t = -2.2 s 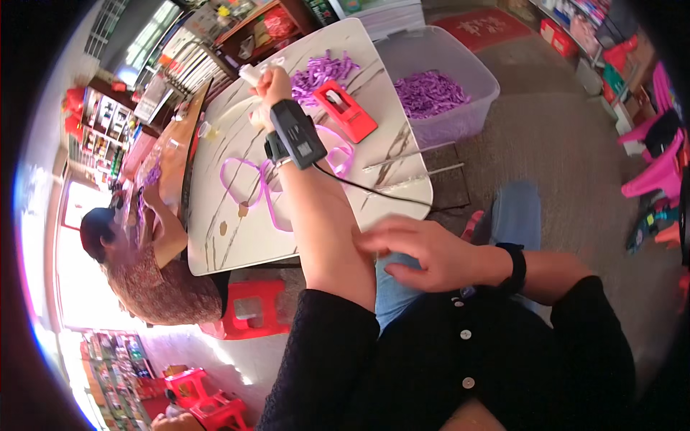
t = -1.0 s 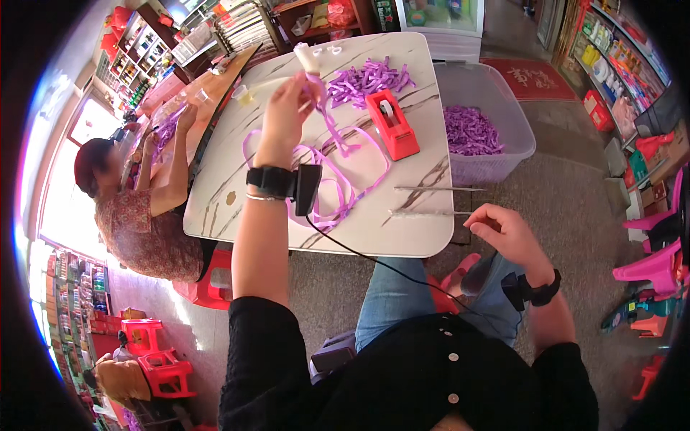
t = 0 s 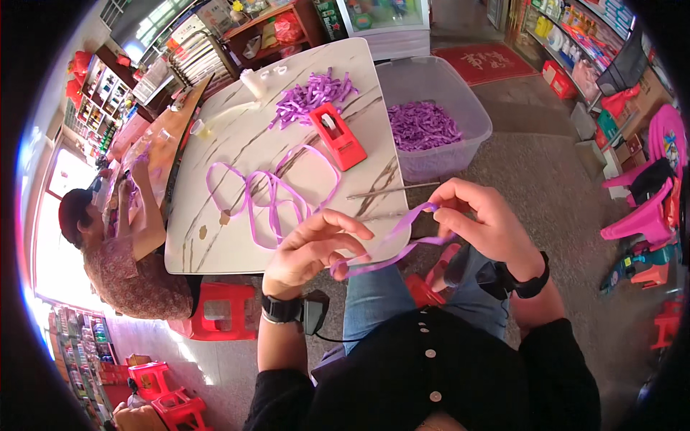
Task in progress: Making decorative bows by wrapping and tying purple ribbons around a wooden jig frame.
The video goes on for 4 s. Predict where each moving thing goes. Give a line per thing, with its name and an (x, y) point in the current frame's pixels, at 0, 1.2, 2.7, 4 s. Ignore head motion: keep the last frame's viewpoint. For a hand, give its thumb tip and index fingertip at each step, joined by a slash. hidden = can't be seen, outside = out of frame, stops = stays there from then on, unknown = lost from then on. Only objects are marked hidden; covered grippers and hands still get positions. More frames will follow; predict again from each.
purple ribbon loop: (397, 235) (457, 241) (454, 209) (463, 222)
left hand: (331, 246)/(351, 231) (438, 235)/(443, 245) (400, 166)/(415, 183) (370, 232)/(366, 249)
right hand: (440, 217)/(435, 209) (476, 216)/(469, 217) (467, 281)/(465, 275) (506, 226)/(515, 195)

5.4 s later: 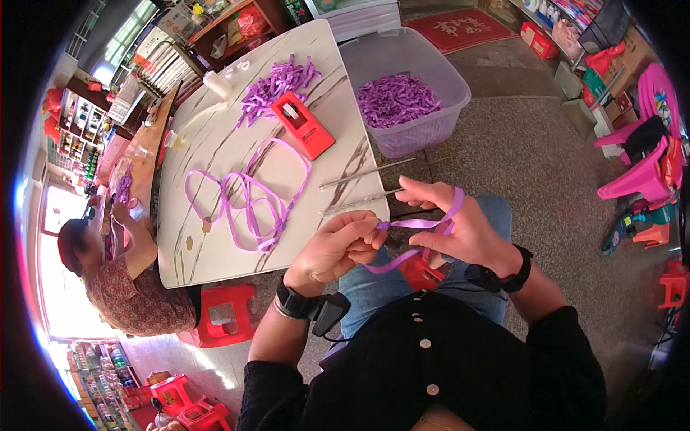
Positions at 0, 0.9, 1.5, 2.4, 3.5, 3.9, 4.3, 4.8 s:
purple ribbon loop: (415, 228) (420, 215) (406, 223) (425, 241) (421, 244) (401, 221) (409, 218) (420, 232)
left hand: (370, 218)/(368, 238) (393, 232)/(389, 245) (389, 208)/(392, 226) (394, 202)/(400, 226) (399, 238)/(392, 249) (375, 205)/(380, 223) (377, 187)/(382, 217) (389, 196)/(400, 208)
right hand: (414, 243)/(407, 178) (414, 228)/(419, 223) (437, 220)/(433, 236) (437, 214)/(430, 208) (430, 217)/(421, 234) (431, 199)/(412, 204) (458, 173)/(441, 163) (455, 191)/(437, 175)

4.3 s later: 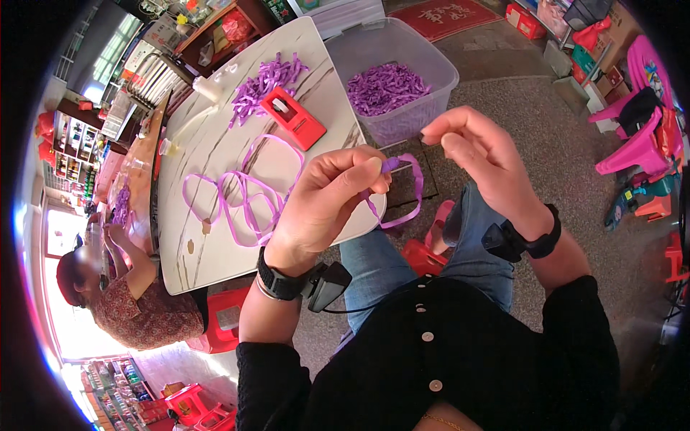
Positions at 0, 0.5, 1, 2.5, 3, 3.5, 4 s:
purple ribbon loop: (401, 191) (413, 204) (406, 197) (366, 186) (380, 188) (372, 184) (373, 195)
left hand: (366, 162)/(374, 192) (379, 170)/(391, 181) (403, 170)/(417, 170) (273, 215)/(278, 228) (303, 224)/(303, 237) (297, 225)/(296, 239) (292, 224)/(293, 239)
right hand: (447, 143)/(430, 135) (446, 160)/(426, 147) (419, 202)/(400, 190) (449, 201)/(446, 166) (429, 194)/(440, 141) (411, 195)/(422, 128) (387, 205)/(370, 162)

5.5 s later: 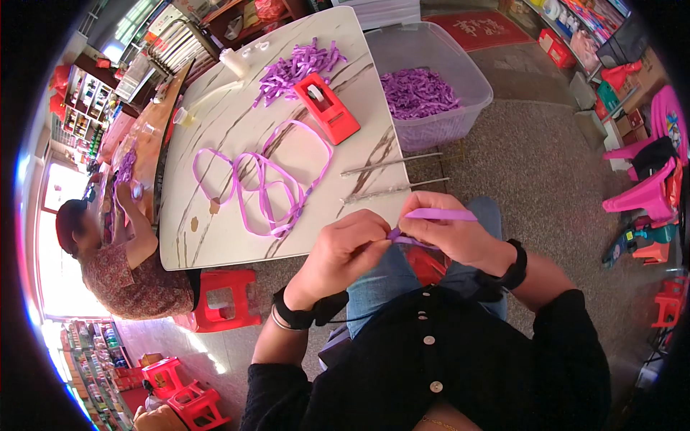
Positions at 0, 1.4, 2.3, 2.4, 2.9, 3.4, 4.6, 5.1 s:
purple ribbon loop: (423, 221) (409, 230) (421, 199) (424, 201) (421, 199) (411, 196) (403, 233) (426, 250)
left hand: (383, 245)/(380, 248) (397, 223)/(395, 231) (371, 157)/(377, 175) (378, 158)/(380, 180) (392, 159)/(396, 182) (353, 145)/(360, 164) (382, 212)/(381, 230) (408, 256)/(405, 255)
right hand: (401, 228)/(403, 230) (423, 224)/(420, 231) (447, 203)/(438, 215) (447, 201)/(433, 214) (451, 201)/(438, 183) (441, 226)/(429, 228) (424, 222)/(414, 211) (430, 237)/(427, 240)

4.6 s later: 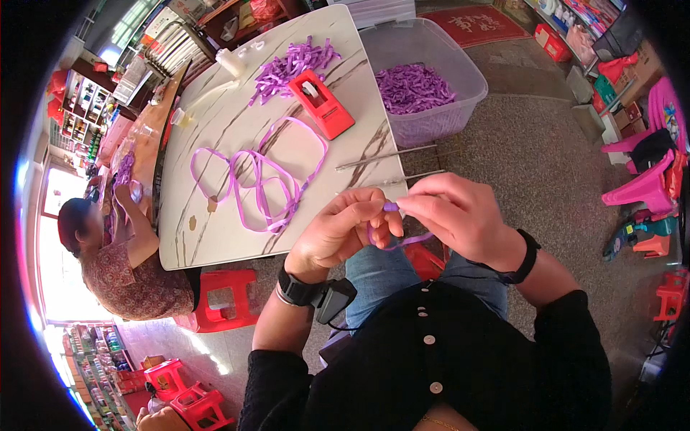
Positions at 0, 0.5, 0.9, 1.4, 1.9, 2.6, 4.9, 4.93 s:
purple ribbon loop: (397, 224) (421, 241) (422, 250) (433, 271) (431, 276) (435, 252) (448, 216) (450, 216)
left hand: (375, 203)/(375, 221) (403, 247)/(400, 246) (406, 257)/(406, 257) (415, 265)/(416, 279) (430, 268)/(430, 265) (421, 255)/(428, 245) (446, 208)/(440, 209) (446, 207)/(441, 205)
right hand: (418, 213)/(407, 201) (424, 228)/(422, 231) (433, 245)/(424, 261) (449, 271)/(443, 256) (458, 265)/(458, 265) (441, 238)/(435, 253) (466, 215)/(465, 228) (466, 214)/(466, 228)

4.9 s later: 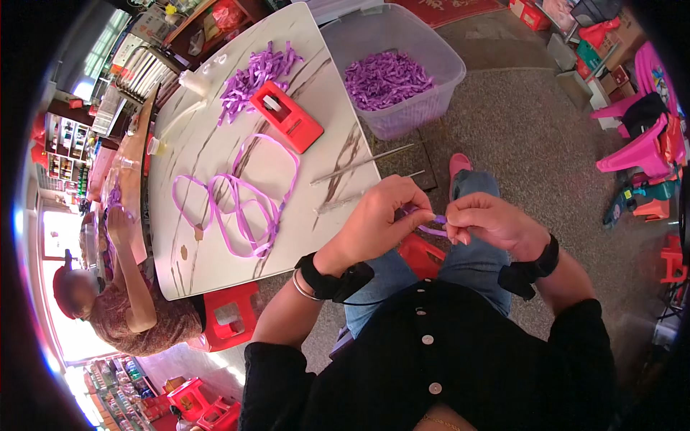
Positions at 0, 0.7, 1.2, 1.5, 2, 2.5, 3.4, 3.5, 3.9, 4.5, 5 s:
purple ribbon loop: (433, 224) (407, 154) (407, 176) (403, 170) (419, 212) (422, 232) (424, 233) (424, 232) (426, 235) (431, 181) (379, 118)
left hand: (428, 216)/(422, 213) (379, 138)/(377, 136) (392, 150)/(387, 145) (396, 154)/(388, 151) (391, 148)/(385, 146) (390, 145)/(385, 143) (392, 145)/(386, 143) (391, 145)/(383, 143) (394, 143)/(385, 145) (391, 151)/(384, 152) (383, 150)/(380, 151)
right hand: (450, 220)/(451, 234) (416, 163)/(410, 165) (408, 169)/(400, 171) (409, 177)/(402, 182) (438, 276)/(435, 277) (447, 317)/(448, 313) (449, 320)/(441, 317) (449, 320)/(440, 317) (451, 325)/(442, 321) (480, 211)/(464, 214) (355, 60)/(348, 70)

